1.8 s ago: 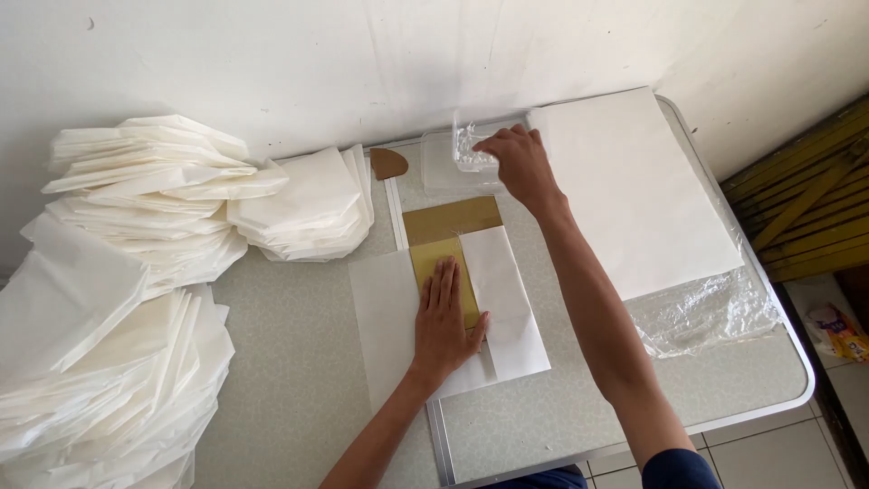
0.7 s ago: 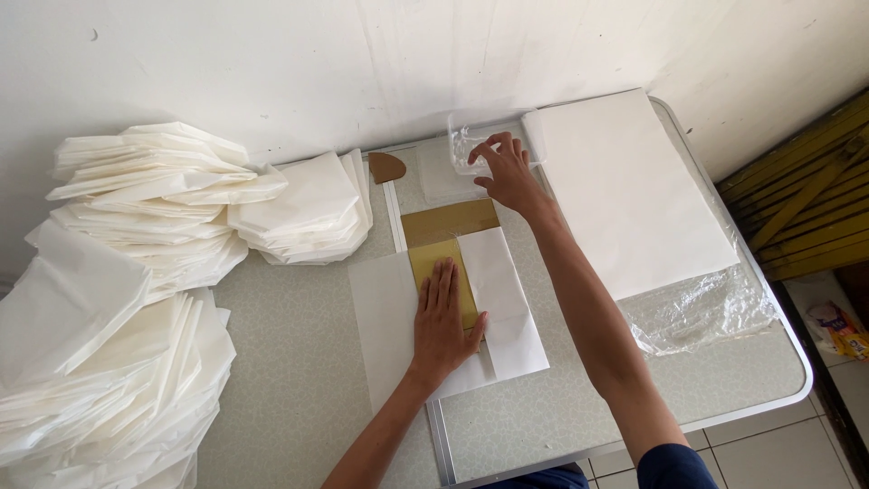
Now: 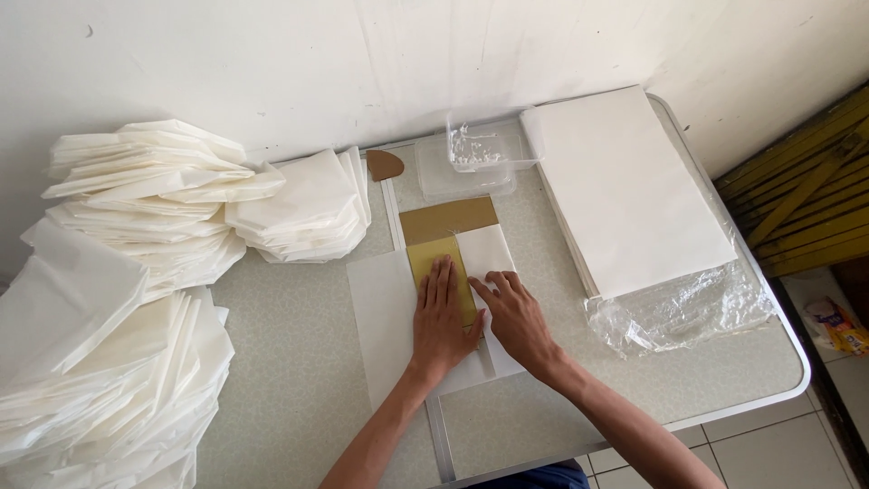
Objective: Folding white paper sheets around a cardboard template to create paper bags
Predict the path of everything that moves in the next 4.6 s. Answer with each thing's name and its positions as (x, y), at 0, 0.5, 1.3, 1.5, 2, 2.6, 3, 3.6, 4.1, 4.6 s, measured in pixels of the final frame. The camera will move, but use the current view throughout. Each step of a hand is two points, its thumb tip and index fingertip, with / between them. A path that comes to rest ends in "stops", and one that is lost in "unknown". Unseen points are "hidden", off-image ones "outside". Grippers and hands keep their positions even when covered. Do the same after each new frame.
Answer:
left hand: (485, 313)/(456, 266) (483, 314)/(455, 266) (479, 318)/(455, 265) (479, 317)/(454, 266) (481, 312)/(454, 264) (482, 313)/(455, 265) (483, 312)/(454, 264) (482, 313)/(455, 264) (477, 307)/(452, 260) (481, 311)/(476, 269)
right hand: (504, 306)/(473, 285) (500, 300)/(470, 269) (484, 288)/(460, 257) (480, 274)/(456, 245) (481, 174)/(476, 157) (477, 167)/(469, 150) (480, 243)/(458, 239) (487, 234)/(462, 222) (471, 170)/(467, 157) (473, 170)/(468, 151)

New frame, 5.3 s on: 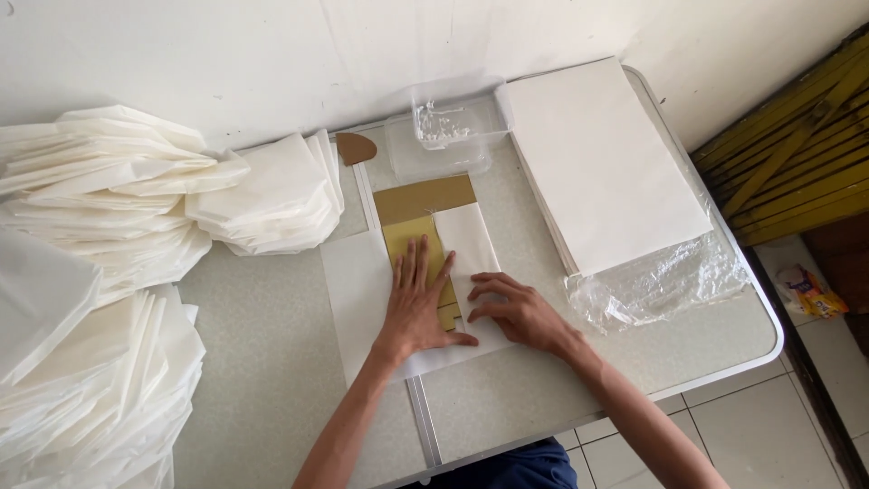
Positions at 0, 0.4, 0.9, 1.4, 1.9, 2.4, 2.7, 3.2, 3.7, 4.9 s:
left hand: (482, 348)/(455, 254) (477, 327)/(458, 257) (460, 292)/(459, 256) (459, 292)/(461, 257) (453, 287)/(458, 255) (448, 285)/(454, 253) stops
right hand: (484, 311)/(469, 320) (495, 321)/(474, 336) (491, 328)/(472, 353) (493, 325)/(475, 351) (496, 306)/(471, 328) (503, 262)/(482, 264) (462, 162)/(453, 131) (447, 144)/(442, 136) (451, 151)/(439, 136) (484, 280)/(457, 297)

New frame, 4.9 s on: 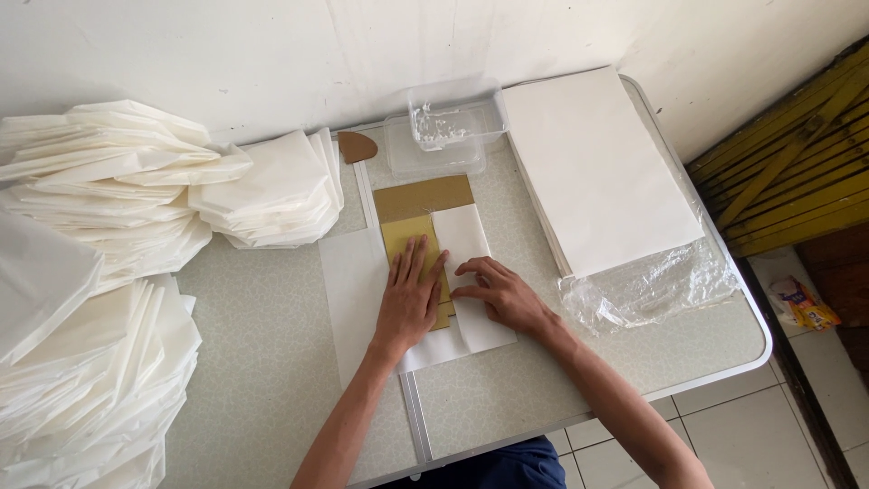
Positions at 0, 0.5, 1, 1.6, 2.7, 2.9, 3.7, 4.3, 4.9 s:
left hand: (439, 282)/(449, 253) (439, 282)/(449, 252) (436, 286)/(451, 255) (437, 285)/(448, 254) (436, 282)/(443, 249) (439, 282)/(443, 248) (434, 280)/(438, 252) (372, 274)/(349, 269) (436, 262)/(418, 222)
right hand: (479, 279)/(452, 296) (483, 284)/(453, 307) (482, 352)/(467, 376) (486, 345)/(472, 362) (497, 304)/(454, 269) (497, 322)/(450, 284) (473, 255)/(452, 230) (468, 247)/(452, 228) (468, 247)/(452, 226)

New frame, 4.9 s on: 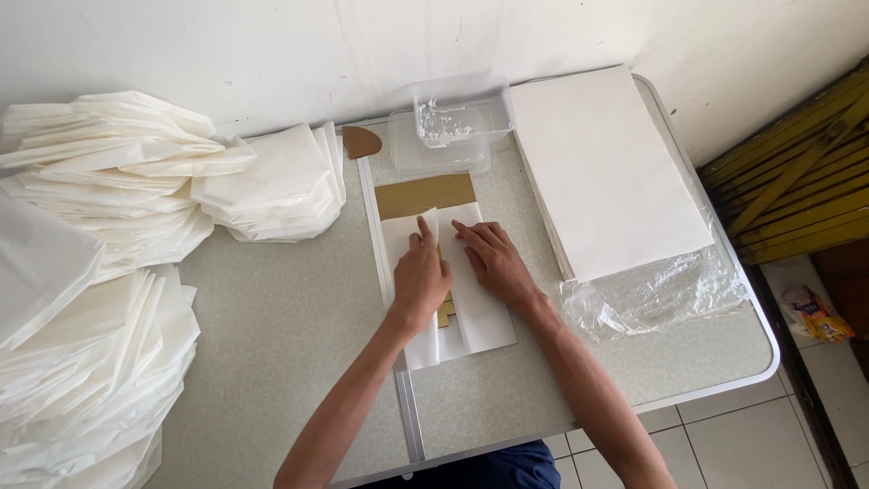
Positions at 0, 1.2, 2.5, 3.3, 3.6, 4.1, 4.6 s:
left hand: (436, 262)/(419, 220) (438, 238)/(435, 212) (464, 340)/(451, 258) (462, 343)/(443, 258) (464, 344)/(448, 256) (465, 345)/(451, 256) (466, 344)/(441, 251)
right hand: (469, 247)/(453, 225) (468, 248)/(453, 227) (468, 247)/(453, 231) (467, 249)/(452, 232) (467, 249)/(451, 233) (452, 268)/(452, 231) (447, 284)/(447, 231)

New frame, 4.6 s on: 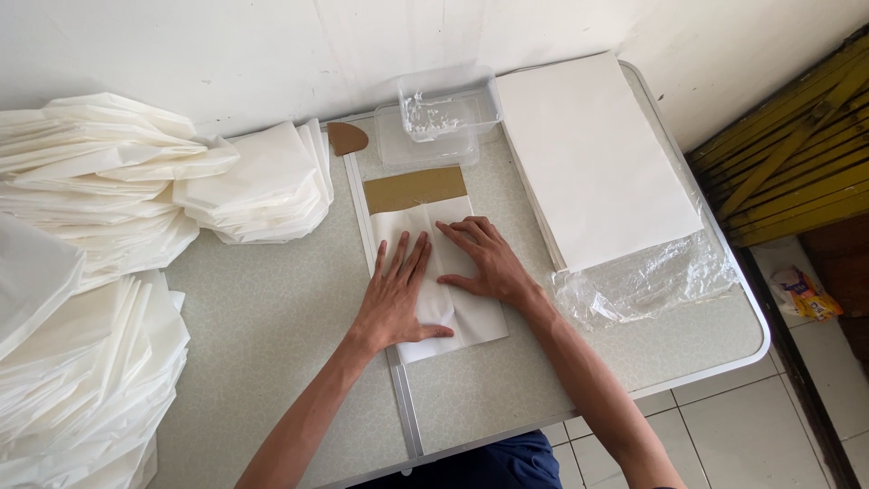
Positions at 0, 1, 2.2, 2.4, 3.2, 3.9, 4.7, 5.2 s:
left hand: (460, 340)/(432, 247) (420, 209)/(412, 205) (420, 205)/(416, 204) (420, 207)/(416, 206) (419, 203)/(413, 206) (451, 297)/(430, 235) (469, 355)/(437, 265) (461, 258)/(432, 214)
right hand: (438, 280)/(437, 227) (440, 279)/(439, 221) (437, 281)/(439, 213) (438, 281)/(440, 213) (439, 281)/(440, 213) (459, 247)/(440, 213) stops

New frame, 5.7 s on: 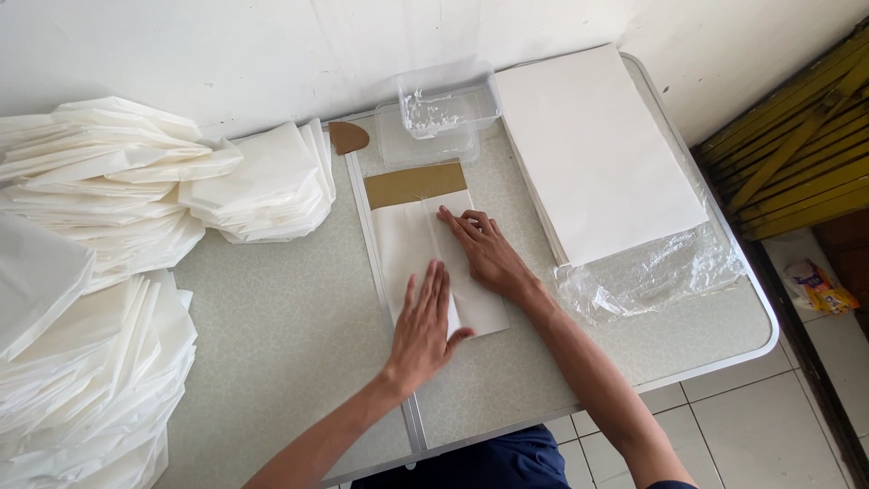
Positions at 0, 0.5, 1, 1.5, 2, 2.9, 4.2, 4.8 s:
white paper sheet: (439, 272) (437, 273) (435, 275) (438, 304) (439, 283) (436, 261) (435, 284) (432, 284)
gold-brown cardboard template: (415, 185) (415, 185) (412, 188) (398, 213) (411, 181) (407, 162) (409, 195) (407, 195)
left hand: (479, 331)/(449, 275) (440, 340)/(444, 327) (410, 272)/(375, 265) (393, 295)/(361, 284) (397, 280)/(391, 265) (400, 332)/(368, 258) (402, 288)/(402, 265) (392, 286)/(407, 279)
right hand: (471, 240)/(441, 212) (455, 244)/(461, 198) (471, 235)/(486, 196) (462, 252)/(476, 208) (473, 238)/(496, 188) (478, 246)/(496, 190) (458, 256)/(448, 233) (435, 375)/(397, 311)

